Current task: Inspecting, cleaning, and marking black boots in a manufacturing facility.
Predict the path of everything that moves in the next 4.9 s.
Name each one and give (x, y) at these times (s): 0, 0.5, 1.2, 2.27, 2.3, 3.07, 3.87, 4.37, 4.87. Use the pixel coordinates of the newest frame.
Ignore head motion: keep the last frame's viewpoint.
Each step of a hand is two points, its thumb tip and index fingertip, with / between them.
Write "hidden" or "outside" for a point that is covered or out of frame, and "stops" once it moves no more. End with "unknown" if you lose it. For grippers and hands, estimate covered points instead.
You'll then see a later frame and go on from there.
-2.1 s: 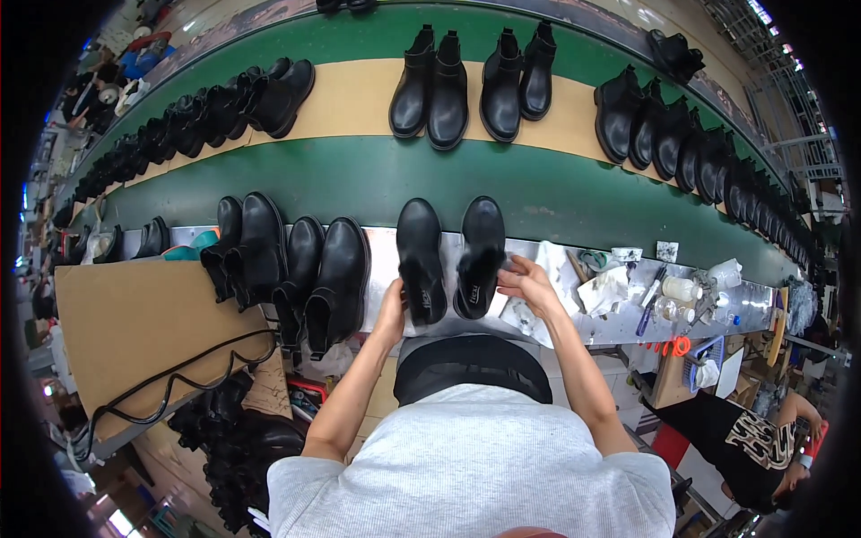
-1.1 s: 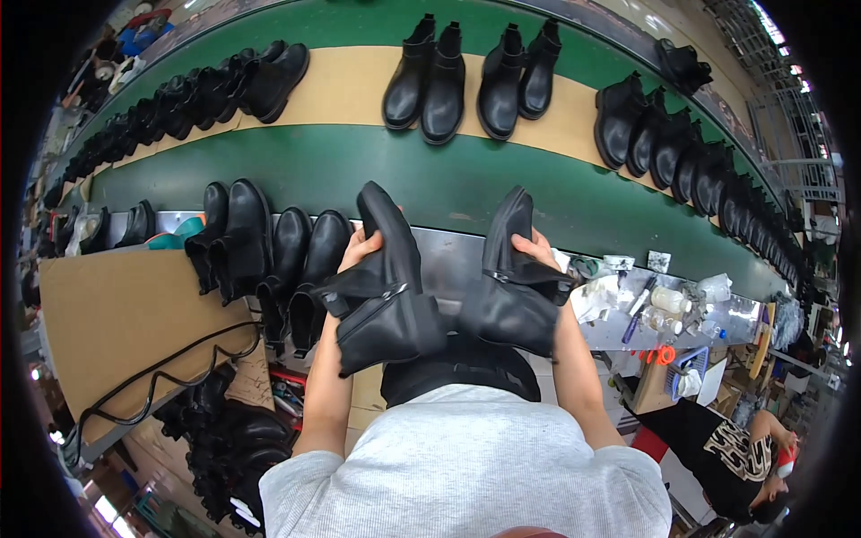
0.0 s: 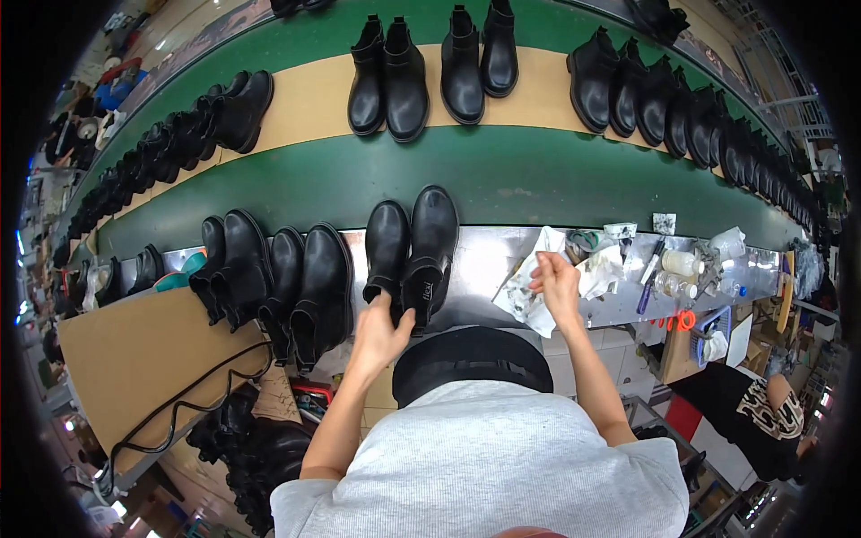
black ankle boot: (386, 253) hidden hidden (442, 296) (446, 295) hidden hidden hidden hidden
black ankle boot: (430, 256) hidden hidden hidden hidden hidden hidden (373, 233) (390, 239)
stained white cloth: (527, 285) (554, 282) (626, 288) (613, 274) stops
small brown cleaning block: hidden (551, 273) (551, 273) (551, 273) (551, 273) (497, 289) (514, 286) (565, 303) (565, 303)
right hand: (538, 260)/(535, 259) (567, 267)/(576, 266) (580, 252)/(606, 225) (461, 266)/(458, 251) (468, 276)/(458, 252) (490, 292)/(500, 276) (514, 280)/(519, 265) (398, 252)/(411, 195) (420, 239)/(424, 225)

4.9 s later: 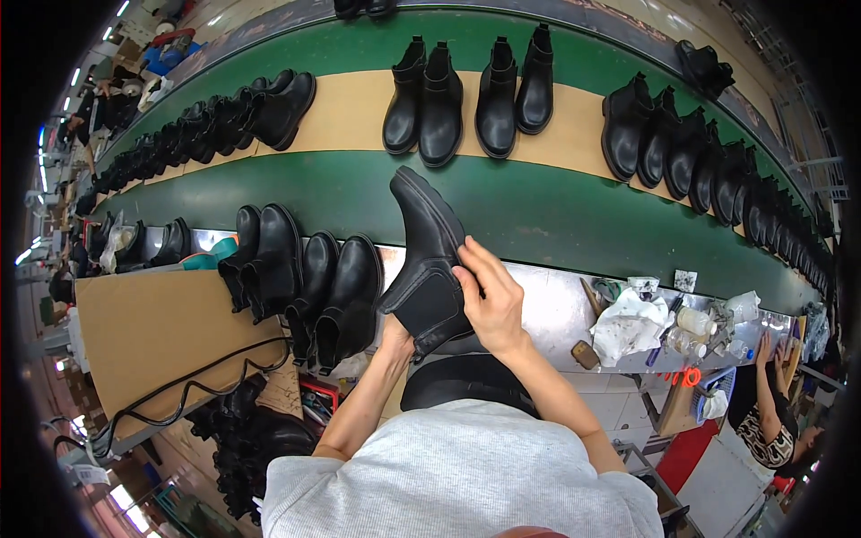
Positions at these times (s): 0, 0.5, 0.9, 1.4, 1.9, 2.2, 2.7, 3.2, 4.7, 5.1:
black ankle boot: (428, 262) (357, 115) (346, 102) stops
black ankle boot: (404, 100) (404, 100) (405, 122) (483, 201) (498, 292) (521, 239) (490, 278) (520, 264) (512, 193) (512, 269)
black ankle boot: (440, 108) (440, 108) (441, 116) (460, 143) (446, 286) (497, 294) (451, 260) (452, 273) (460, 202) (443, 277)
small brown cleaning block: (585, 354) (584, 353) (583, 352) (582, 333) (580, 313) stops
left hand: (416, 283)/(428, 273) (322, 130)/(310, 130) (422, 61)/(397, 45) (462, 185)/(465, 179) (409, 251)/(423, 264) (413, 252)/(459, 271) (455, 280)/(483, 280) (442, 294)/(456, 285) (426, 230)/(444, 241) (433, 274)/(442, 278)
right hand: (460, 271)/(467, 259) (580, 358)/(591, 341) (579, 365)/(589, 344) (571, 286)/(587, 268) (524, 291)/(523, 291) (539, 282)/(510, 289) (551, 272)/(526, 277) (549, 271)/(525, 268) (542, 235)/(524, 239) (533, 271)/(517, 277)

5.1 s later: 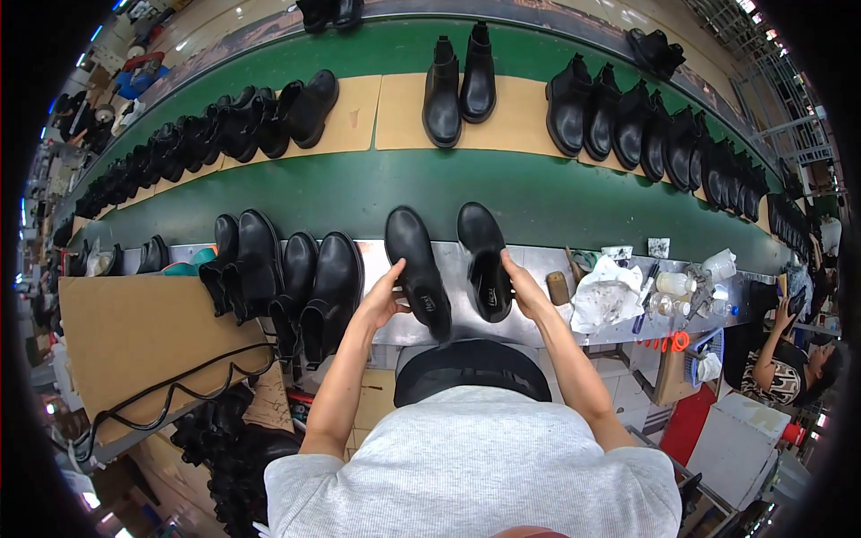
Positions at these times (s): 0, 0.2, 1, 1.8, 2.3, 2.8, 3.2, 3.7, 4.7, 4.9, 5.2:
black ankle boot: (484, 258) (472, 266) (512, 265) (535, 289) (543, 287) (552, 241) (555, 258) (530, 299) (529, 329) stops
black ankle boot: (417, 266) (422, 271) (432, 260) (408, 282) (441, 280) stops
stained white cloth: (607, 296) (607, 296) (607, 296) (607, 296) (607, 296) (607, 296) (602, 296) (583, 297) stops
small brown cleaning block: (557, 288) (557, 288) hidden hidden hidden (578, 294) (589, 297) hidden hidden hidden hidden
purple and white pen: hidden hidden hidden hidden (695, 301) (695, 301) (695, 301) (695, 301) (597, 304) (595, 295) (597, 309)
left hand: (407, 263)/(416, 270) (434, 248)/(395, 235) (430, 235)/(397, 218) (411, 245)/(405, 221) (507, 331)/(535, 266) (549, 295)/(521, 225) (539, 315)/(532, 242) (503, 328)/(489, 272) (502, 299)/(508, 283) stops
right hand: (504, 249)/(489, 260) (466, 249)/(498, 229) (506, 219)/(499, 230) (540, 235)/(507, 236) (551, 253)/(520, 268) (573, 294)/(573, 282) (622, 289)/(628, 272) (566, 296)/(562, 279) (539, 324)/(540, 309) (540, 313)/(542, 301) (538, 323)/(540, 310)

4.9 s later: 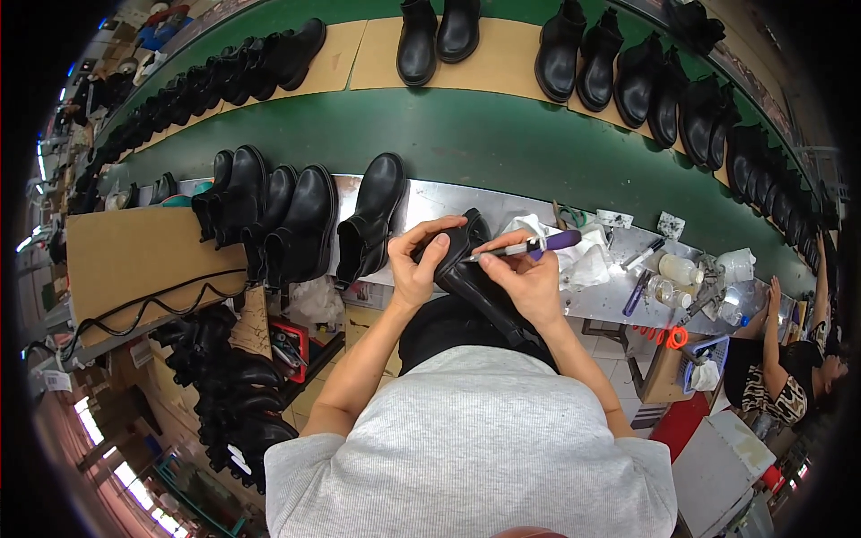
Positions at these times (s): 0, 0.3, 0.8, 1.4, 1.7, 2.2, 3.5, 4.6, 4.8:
black ankle boot: (474, 276) (472, 277) (463, 268) (455, 240) (439, 173) (463, 183) (497, 172) (380, 138) (345, 69)
black ankle boot: (373, 215) (373, 215) (373, 215) (373, 215) (373, 215) (373, 215) (362, 209) (337, 117) (312, 50)
purple and white pen: (531, 245) (529, 261) (531, 238) (578, 205) (650, 249) (622, 246) stops
left hand: (445, 240)/(457, 224) (445, 237)/(457, 221) (433, 228)/(448, 216) (402, 207)/(419, 194) (367, 190)/(375, 173) (408, 220)/(400, 193) (343, 241)/(341, 245) (338, 120)/(324, 131) (318, 60)/(303, 67)
right hand: (486, 260)/(491, 248) (479, 271)/(484, 257) (478, 250)/(482, 241) (542, 204)/(537, 202) (624, 251)/(628, 261) (545, 239)/(534, 206) (533, 209)/(506, 196) (482, 199)/(470, 233) (480, 202)/(468, 236)

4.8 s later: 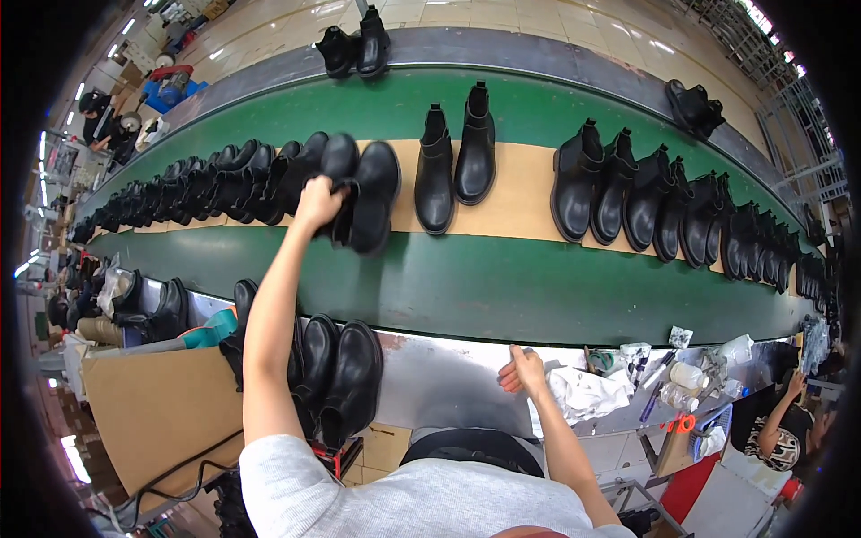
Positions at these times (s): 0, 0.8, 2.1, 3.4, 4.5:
black ankle boot: (433, 172) (441, 186) (478, 369) (473, 364) (486, 411)
black ankle boot: (475, 147) (478, 154) (436, 366) (439, 332) (432, 348)
left hand: (350, 194)/(333, 199) (463, 128)/(475, 117) (424, 360)/(424, 360) (427, 344)/(455, 347) (462, 443)/(444, 432)
right hand: (516, 345)/(504, 375) (517, 352)/(509, 381) (485, 362)/(500, 338) (520, 368)/(513, 354) (592, 402)/(605, 379)

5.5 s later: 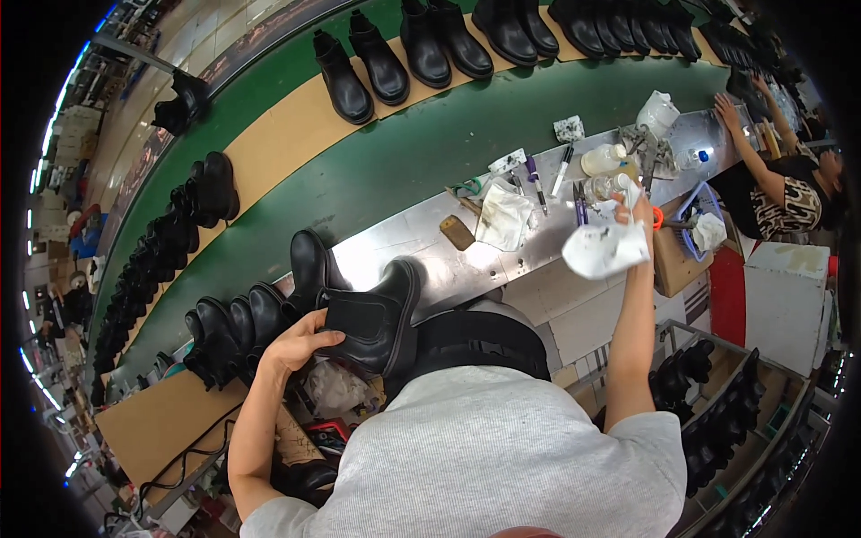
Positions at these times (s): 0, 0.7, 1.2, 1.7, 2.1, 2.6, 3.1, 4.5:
black ankle boot: (374, 320) (386, 317) (369, 333) (371, 330) (366, 332) (369, 336) stops
stained white cloth: (605, 246) (617, 212) (404, 350) (403, 344) (401, 347) (411, 353) (407, 358) (412, 365)
left hand: (346, 337)/(357, 320) (356, 346)/(366, 330) (364, 348)/(346, 348) (363, 348)/(363, 341) (360, 342)/(347, 341) (364, 347)/(361, 343) (365, 354)/(371, 350) (364, 358)/(369, 355)
right hand: (633, 188)/(620, 188) (633, 193)/(633, 177) (383, 334)/(383, 318) (383, 319)/(387, 306) (379, 320)/(383, 306) (388, 324)/(385, 305) (388, 327)/(383, 311) (408, 347)/(396, 326)

